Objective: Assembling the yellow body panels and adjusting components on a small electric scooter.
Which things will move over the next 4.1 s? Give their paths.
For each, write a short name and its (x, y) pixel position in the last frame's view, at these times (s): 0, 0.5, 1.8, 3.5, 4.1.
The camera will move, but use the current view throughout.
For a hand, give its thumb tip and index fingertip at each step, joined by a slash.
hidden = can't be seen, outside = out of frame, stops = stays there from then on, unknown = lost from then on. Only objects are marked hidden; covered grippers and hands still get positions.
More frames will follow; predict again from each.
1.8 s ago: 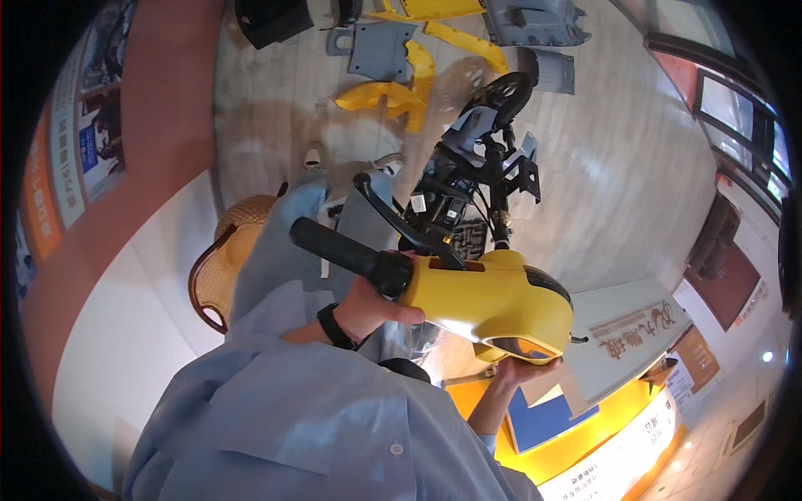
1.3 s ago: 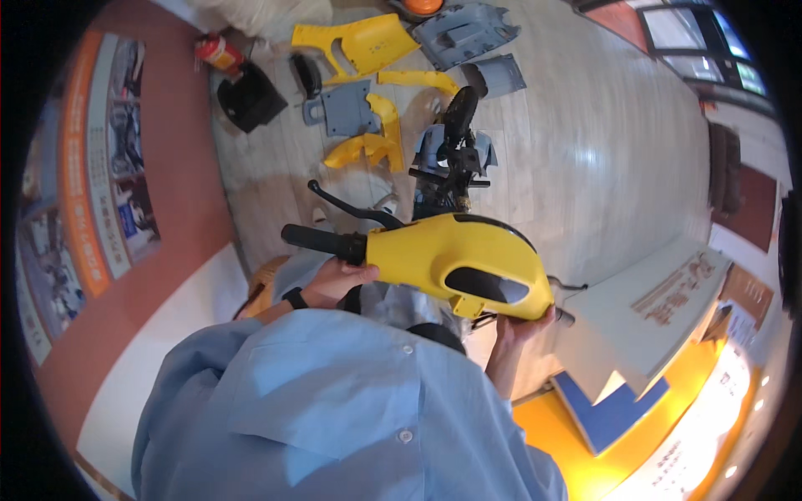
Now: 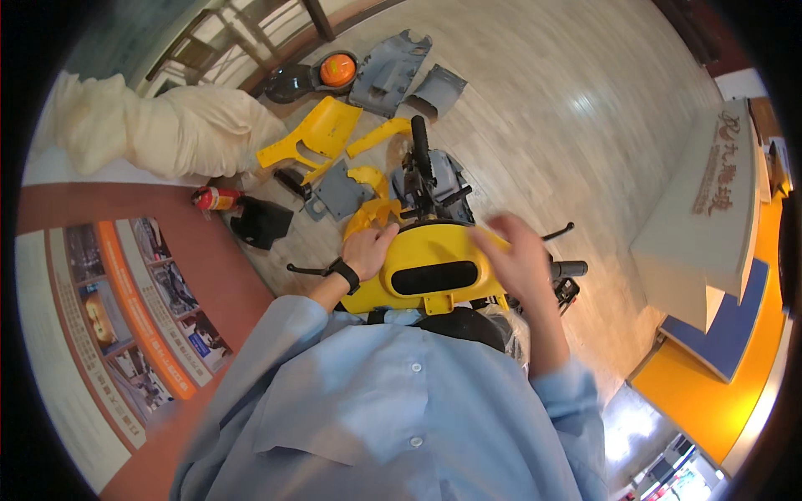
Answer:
yellow upper handlebar cover with display: (432, 266) (435, 263) (439, 259) (443, 240) (445, 234)
left hand: (395, 229)/(382, 247) (398, 225)/(390, 231) (399, 211)/(393, 223) (396, 210)/(379, 219) (397, 208)/(383, 213)
right hand: (470, 237)/(489, 227) (410, 213)/(424, 216) (454, 205)/(467, 208) (425, 273)/(417, 251) (458, 278)/(449, 252)

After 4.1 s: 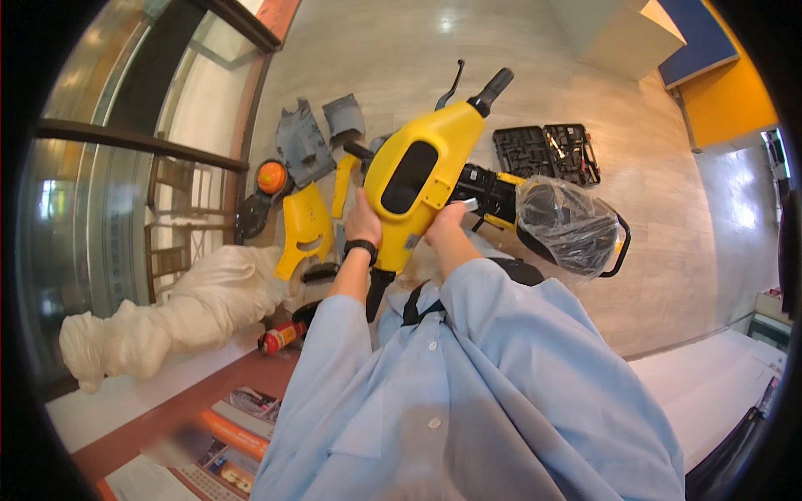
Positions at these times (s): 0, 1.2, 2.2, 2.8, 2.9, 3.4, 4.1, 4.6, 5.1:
yellow upper handlebar cover with display: (416, 173) (411, 183) (388, 172) (377, 161) (377, 159) (385, 164) (398, 161) (399, 159) (406, 170)
yellow lower handlebar cover: hidden hidden (441, 189) (441, 189) (441, 189) (441, 186) (457, 182) (456, 180) hidden
left hand: (363, 188)/(368, 207) (390, 136)/(376, 143) (418, 120)/(413, 125) (394, 98)/(380, 104) (392, 97)/(377, 103) (400, 107)/(381, 108) (407, 118)/(385, 114) (406, 122)/(387, 117) (424, 130)/(410, 129)
right hand: (461, 190)/(435, 183) (478, 142)/(458, 158) (385, 231)/(377, 233) (373, 241)/(369, 237) (380, 239)/(371, 233) (416, 203)/(385, 207) (429, 202)/(393, 197) (431, 201)/(390, 202) (439, 156)/(423, 160)

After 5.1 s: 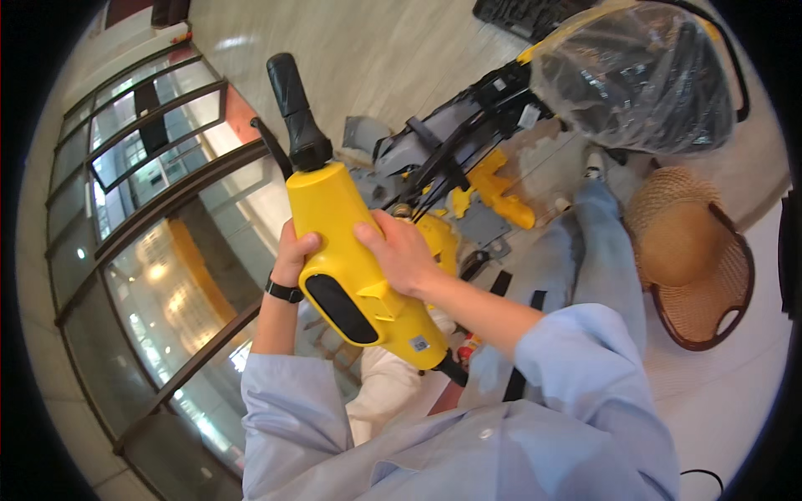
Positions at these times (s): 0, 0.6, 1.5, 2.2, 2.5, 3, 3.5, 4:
yellow upper handlebar cover with display: (353, 271) (373, 264) (382, 256) (412, 250) (418, 234) (412, 223) (419, 223) (441, 219)
left hand: (316, 232)/(330, 207) (330, 229)/(335, 197) (338, 267)/(367, 267) (353, 237)/(375, 242) (353, 244)/(375, 241) (371, 272)/(416, 252) (413, 240)/(439, 221) (430, 259)/(465, 258)
right hand: (359, 229)/(373, 216) (371, 216)/(379, 211) (409, 226)/(416, 220) (432, 178)/(426, 179) (419, 158)/(411, 163) (406, 148)/(403, 152) (409, 150)/(408, 152) (417, 155)/(446, 145)

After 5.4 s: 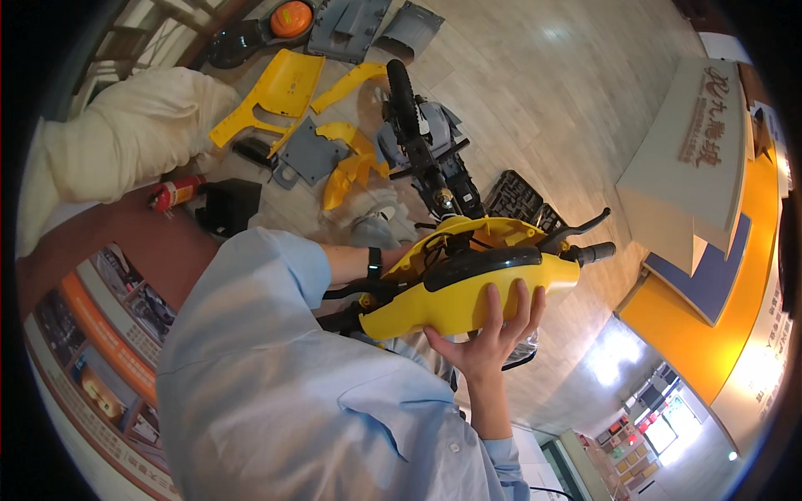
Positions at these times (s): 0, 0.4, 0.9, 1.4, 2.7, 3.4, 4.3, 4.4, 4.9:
yellow upper handlebar cover with display: (469, 296) (477, 322) (476, 321) (478, 312) hidden hidden hidden hidden hidden
yellow lower handlebar cover: (464, 233) (464, 238) (465, 245) stops
right hand: (431, 325)/(492, 286) (433, 352)/(503, 325) (443, 353)/(523, 322) (436, 349)/(530, 314) unknown

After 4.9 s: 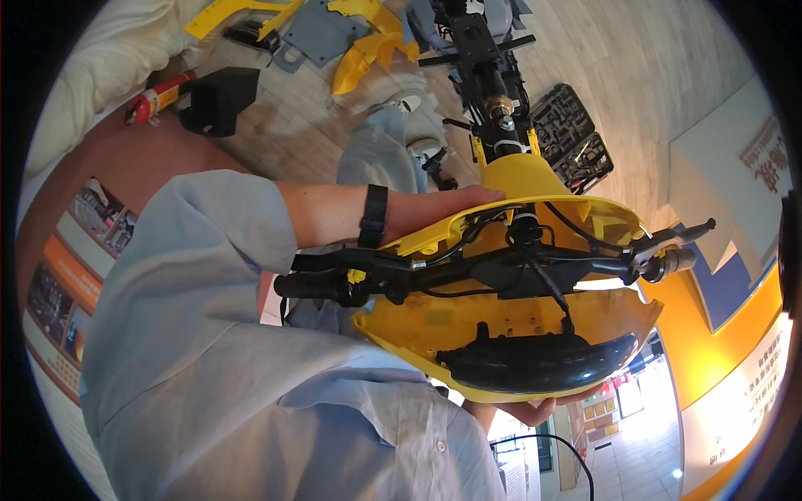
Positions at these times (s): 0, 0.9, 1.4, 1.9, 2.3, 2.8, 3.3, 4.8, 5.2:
yellow upper handlebar cover with display: hidden hidden (510, 309) (517, 273) (520, 270) (520, 272) (526, 304) (535, 335) (498, 340)
yellow lower handlebar cover: (526, 200) (520, 209) (525, 203) (525, 181) (529, 176) (528, 169) (524, 190) (526, 225) (508, 226)
left hand: (499, 193)/(513, 237) (503, 211)/(514, 254) (514, 206)/(528, 246) (516, 199)/(530, 233) (521, 194)/(539, 225) (510, 185)/(534, 213) (504, 192)/(521, 233) (490, 227)/(500, 271) (451, 240)/(465, 273)

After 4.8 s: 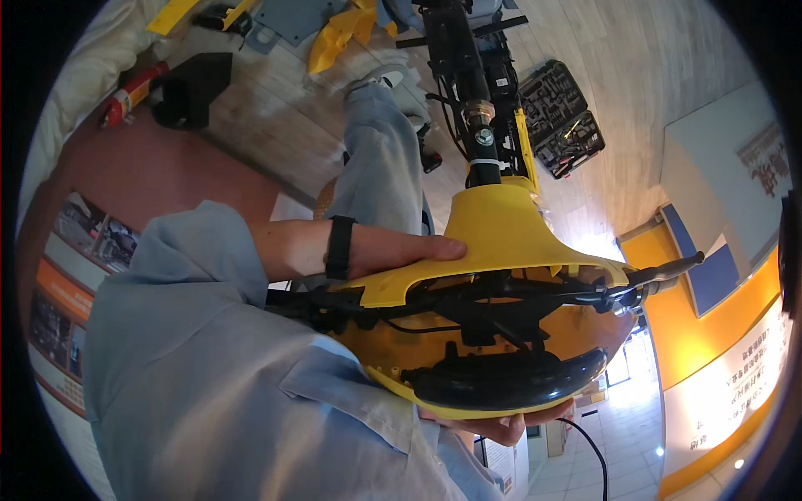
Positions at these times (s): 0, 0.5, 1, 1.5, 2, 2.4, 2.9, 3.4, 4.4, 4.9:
yellow upper handlebar cover with display: (491, 366) (467, 345) (471, 281) (472, 225) (465, 190) (458, 192) (501, 244) (484, 297) (494, 212) (481, 206)
yellow lower handlebar cover: (496, 240) (480, 235) (464, 200) hidden hidden hidden hidden hidden hidden hidden
left hand: (457, 247)/(469, 281) (418, 256)/(435, 281) (432, 260)/(449, 280) (435, 256)/(427, 264) (427, 221)/(417, 250) (410, 175)/(413, 183) (392, 294)/(387, 230) (411, 306)/(403, 231) (400, 201)/(359, 182) (383, 189)/(349, 177)
right hand: (480, 415)/(529, 412) (575, 339)/(571, 315) (596, 283)/(592, 251) (595, 264)/(592, 221) (566, 233)/(561, 186) (566, 235)/(565, 194) (596, 260)/(591, 224) (393, 246)/(436, 203) (548, 158)/(558, 129) (586, 175)/(579, 148)

